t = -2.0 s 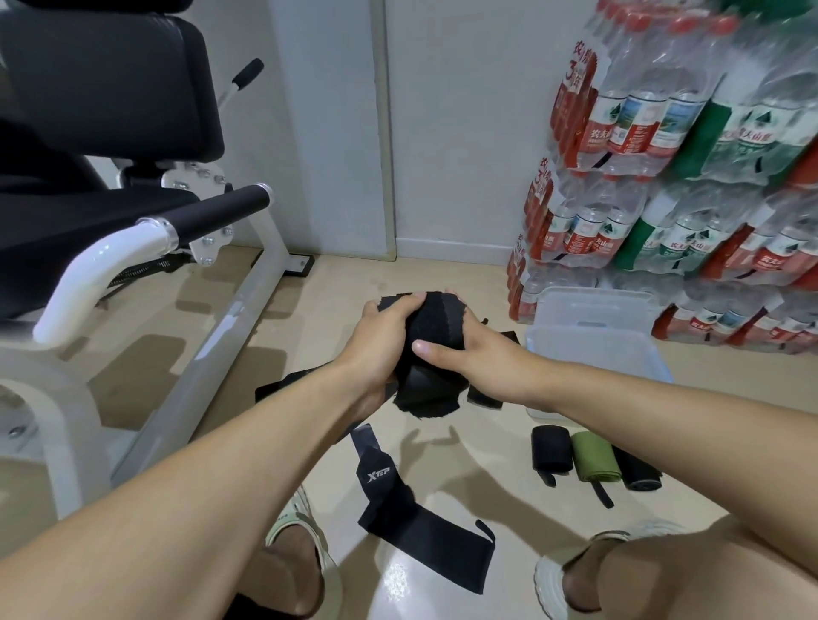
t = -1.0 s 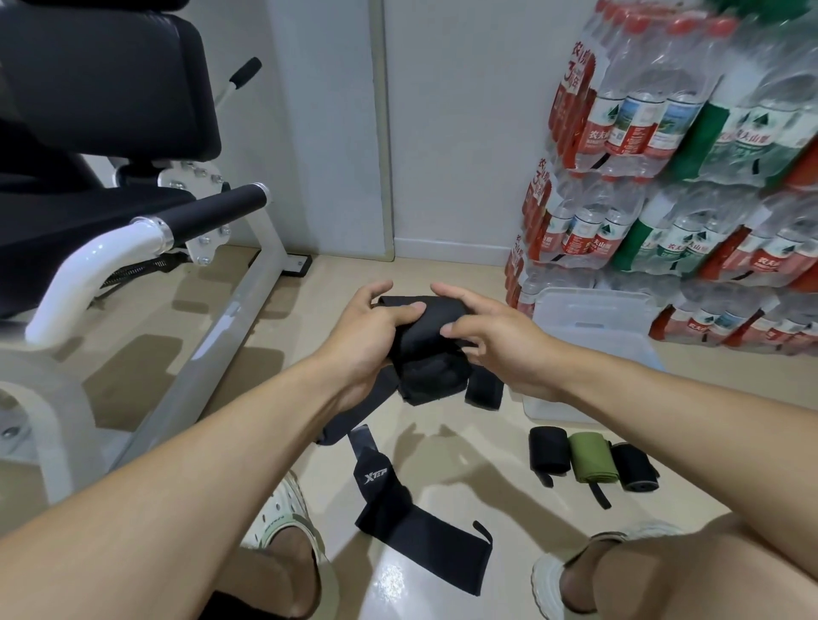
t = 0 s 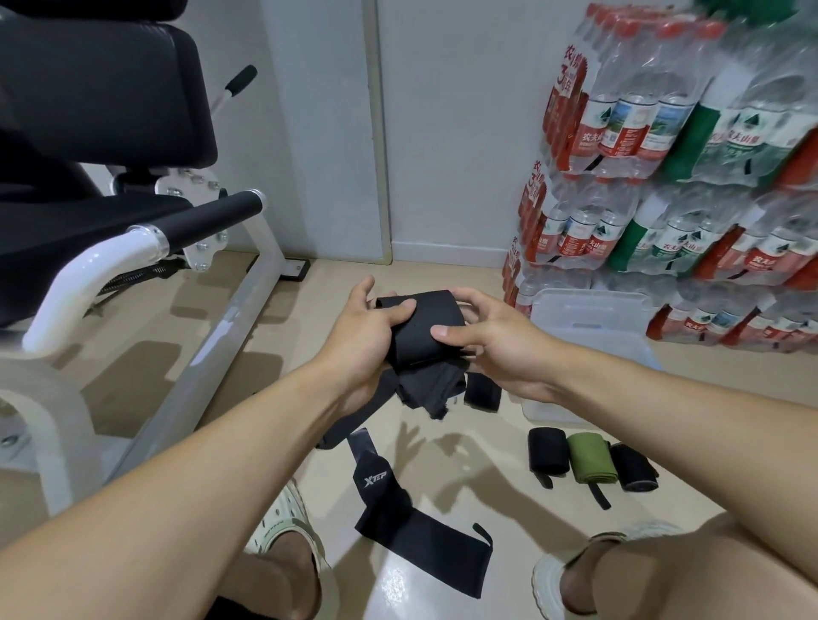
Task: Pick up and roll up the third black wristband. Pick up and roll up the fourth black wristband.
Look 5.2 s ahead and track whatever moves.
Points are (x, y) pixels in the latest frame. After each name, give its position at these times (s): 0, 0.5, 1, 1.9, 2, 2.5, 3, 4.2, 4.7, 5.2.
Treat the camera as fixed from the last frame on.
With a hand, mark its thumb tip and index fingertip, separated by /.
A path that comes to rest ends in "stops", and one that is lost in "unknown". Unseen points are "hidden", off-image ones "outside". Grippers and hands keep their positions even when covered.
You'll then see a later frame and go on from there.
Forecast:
plain black wristband: (426, 339) (421, 335) (423, 340) (428, 345) (442, 353) (583, 416) (580, 438) (572, 491) (569, 493) (559, 486)
left hand: (413, 304)/(371, 277) (416, 298)/(425, 312) (411, 303)/(381, 282) (412, 298)/(375, 308) (427, 303)/(387, 315) (540, 386)/(497, 325) (549, 434)/(540, 390) (562, 472)/(552, 447) (550, 465)/(534, 432) (465, 464)/(444, 458)
right hand: (432, 333)/(429, 297) (436, 360)/(430, 300) (424, 311)/(412, 309) (417, 367)/(426, 331) (435, 376)/(446, 339) (572, 430)/(577, 390) (567, 446)/(574, 390) (571, 498)/(580, 490) (574, 488)/(580, 478) (483, 475)/(476, 460)

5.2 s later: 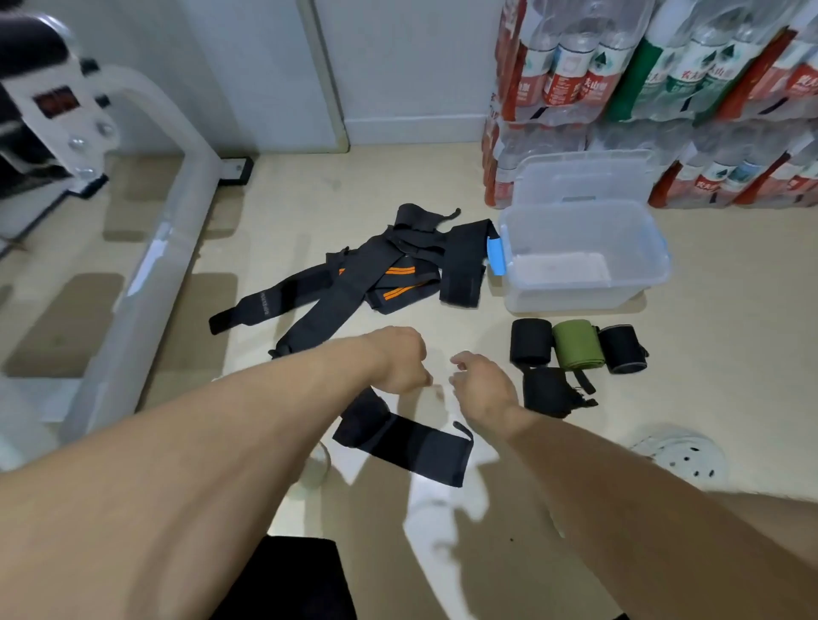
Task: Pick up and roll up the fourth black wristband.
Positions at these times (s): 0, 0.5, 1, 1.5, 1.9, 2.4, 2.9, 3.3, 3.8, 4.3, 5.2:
black wristband with white XTEP logo: (394, 437) (394, 437) (348, 419) (368, 388) (290, 337) (289, 324) (307, 338) (308, 342) (310, 349) (289, 390) (269, 341)
left hand: (428, 372)/(408, 367) (317, 363)/(325, 349) (313, 374)/(314, 351) (294, 342)/(269, 299) (305, 280)/(264, 273) (304, 282)/(239, 249) (314, 296)/(284, 265) (317, 300)/(266, 260) (331, 315)/(295, 280) (295, 353)/(279, 319) (268, 339)/(242, 316)
right hand: (460, 377)/(453, 362) (382, 409)/(381, 383) (353, 415)/(378, 404) (357, 351)/(354, 337) (334, 326)/(324, 307) (323, 339)/(335, 340) (359, 311)/(338, 306) (370, 284)/(352, 274) (344, 275)/(347, 279) (355, 337)/(348, 333) (322, 362)/(301, 327)

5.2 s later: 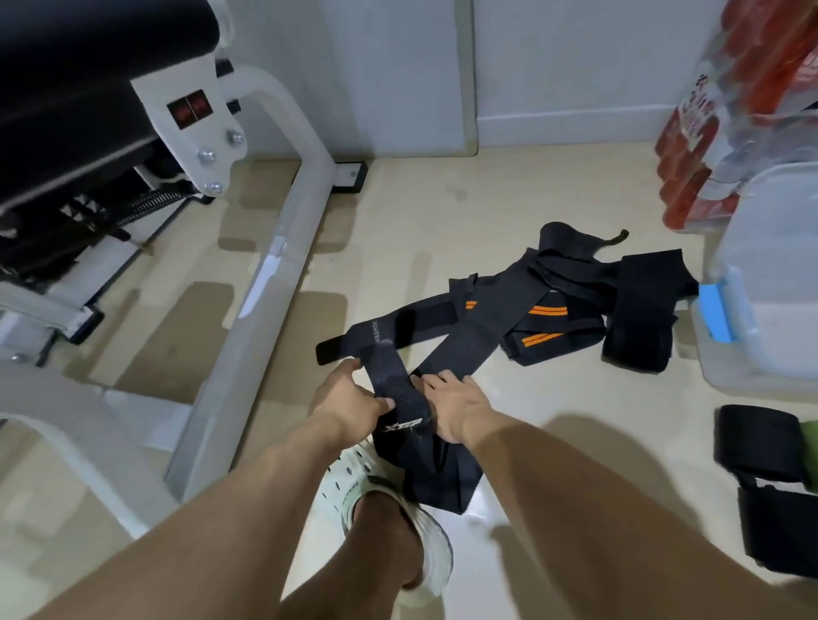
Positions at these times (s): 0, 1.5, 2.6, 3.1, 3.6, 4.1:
black wristband with white XTEP logo: (401, 415) (607, 391) (523, 360) (528, 463) (476, 617) (453, 568)
black wristband with yellow XUEYING logo: (467, 352) hidden outside outside (714, 469) (619, 456)
left hand: (394, 404)/(361, 364) (623, 280)/(510, 210) (532, 298)/(416, 232) (545, 435)/(484, 311) outside/(488, 495) (464, 551)/(454, 469)
right hand: (440, 418)/(416, 370) outside outside/(773, 272) (804, 271)/(745, 281) (679, 398)/(668, 412) (607, 415)/(612, 432)

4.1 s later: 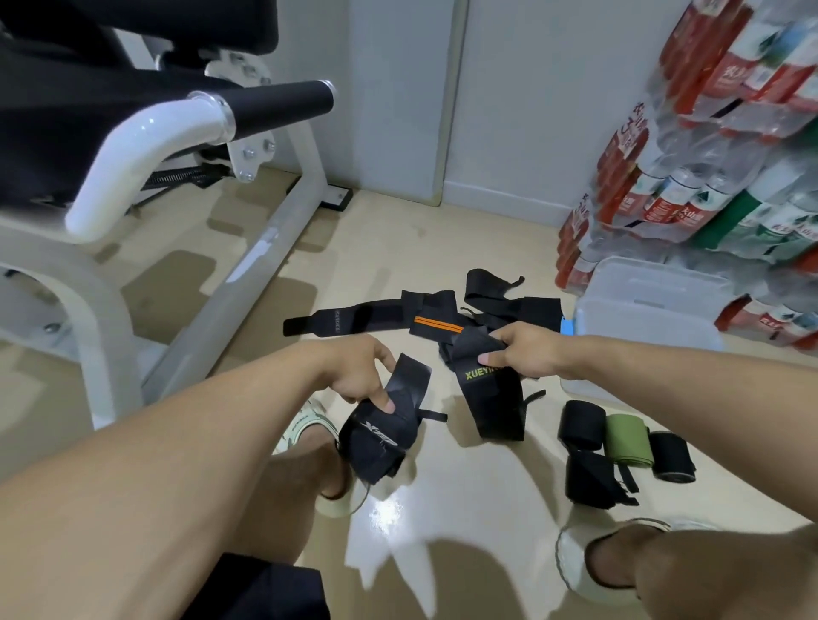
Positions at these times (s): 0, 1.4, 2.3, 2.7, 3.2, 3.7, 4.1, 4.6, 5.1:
black wristband with white XTEP logo: (383, 428) (453, 357) (452, 317) (455, 308) (473, 313) (468, 306) (494, 318) (490, 302) (518, 300)
black wristband with yellow XUEYING logo: (489, 386) (489, 460) stops
black wristband with white XTEP logo: hidden (529, 325) (573, 245) (546, 309) (541, 295) (522, 303) (546, 300) (574, 290) (574, 324)
left hand: (393, 414)/(393, 376) (456, 329)/(438, 289) (454, 276)/(418, 229) (458, 266)/(420, 225) (470, 269)/(448, 242) (477, 250)/(454, 226) (509, 257)/(479, 234) (483, 239)/(451, 218) (523, 256)/(528, 260)
right hand: (485, 355)/(486, 365) (511, 360)/(521, 366) (626, 166)/(613, 190) (565, 250)/(573, 249) (554, 264)/(556, 248) (520, 286)/(563, 214) (547, 290)/(547, 221) (582, 273)/(603, 276) (632, 225)/(640, 225)

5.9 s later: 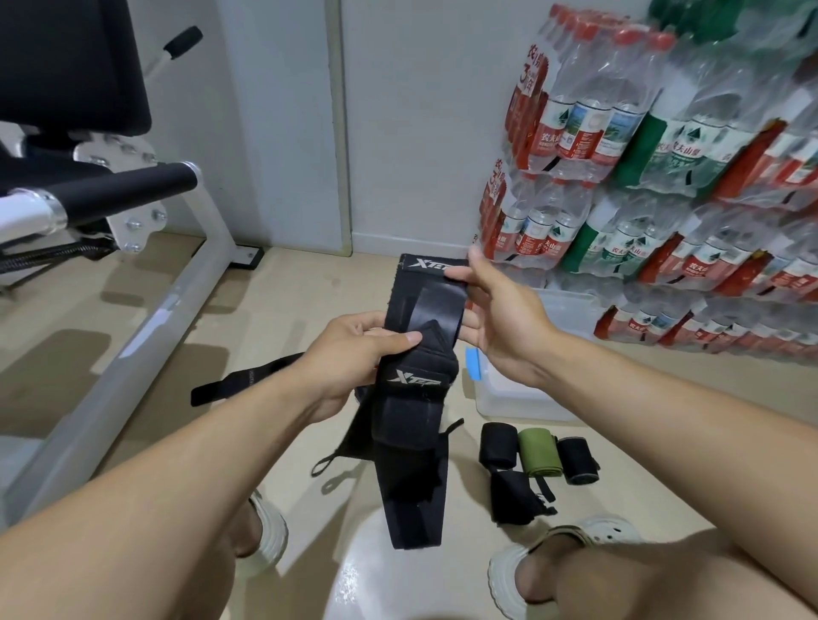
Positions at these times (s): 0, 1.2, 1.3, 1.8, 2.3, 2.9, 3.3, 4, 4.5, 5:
black wristband with white XTEP logo: (415, 381) (391, 402) (387, 397) (418, 464) (426, 412) (444, 408) (419, 390) (388, 378) (405, 392) (405, 382)
black wristband with white XTEP logo: (415, 291) (369, 318) (360, 326) (365, 341) (410, 337) (403, 339) (412, 305) (382, 286) (365, 291) (380, 284)
left hand: (418, 340)/(420, 333) (363, 292)/(365, 314) (349, 287)/(347, 310) (354, 282)/(322, 285) (400, 318)/(360, 274) (394, 301)/(392, 276) (426, 310)/(421, 310) (362, 291)/(371, 273) (366, 290)/(350, 256) (384, 311)/(367, 260)
right hand: (461, 260)/(440, 277) (416, 331)/(427, 325) (419, 334)/(429, 331) (404, 340)/(398, 330) (438, 270)/(431, 288) (423, 262)/(445, 285) (417, 252)/(444, 284) (406, 293)/(403, 296) (400, 303)/(404, 305) (411, 293)/(409, 299)

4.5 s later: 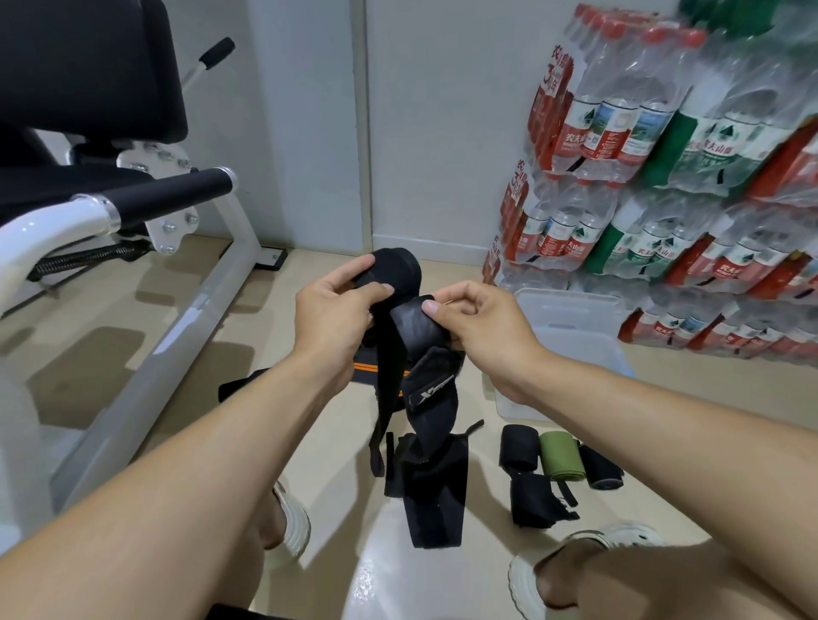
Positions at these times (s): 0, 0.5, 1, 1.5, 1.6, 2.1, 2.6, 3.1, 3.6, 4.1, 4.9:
black wristband with white XTEP logo: (429, 390) (430, 380) (428, 381) (419, 392) (421, 395) (406, 434) (400, 456) (416, 459) (419, 465) (430, 448) (396, 447)
black wristband with white XTEP logo: (391, 291) (405, 284) (412, 288) (413, 299) (414, 298) (397, 323) (430, 354) (435, 326) (435, 324) (440, 325) (428, 317)
left hand: (392, 290)/(377, 256) (409, 311)/(393, 261) (411, 313)/(398, 263) (411, 321)/(368, 252) (412, 317)/(337, 249) (394, 284)/(317, 252) (405, 345)/(407, 261) (440, 296)/(401, 256) (428, 311)/(395, 250) (418, 270)/(416, 268) (419, 301)/(411, 270)
right hand: (425, 303)/(429, 305) (436, 294)/(434, 299) (436, 296)/(437, 300) (429, 308)/(424, 313) (428, 309)/(422, 312) (413, 384)/(428, 385) (459, 321)/(444, 330) (448, 298)/(452, 293) (441, 300)/(462, 284) (440, 302)/(455, 289) (428, 329)/(429, 267)

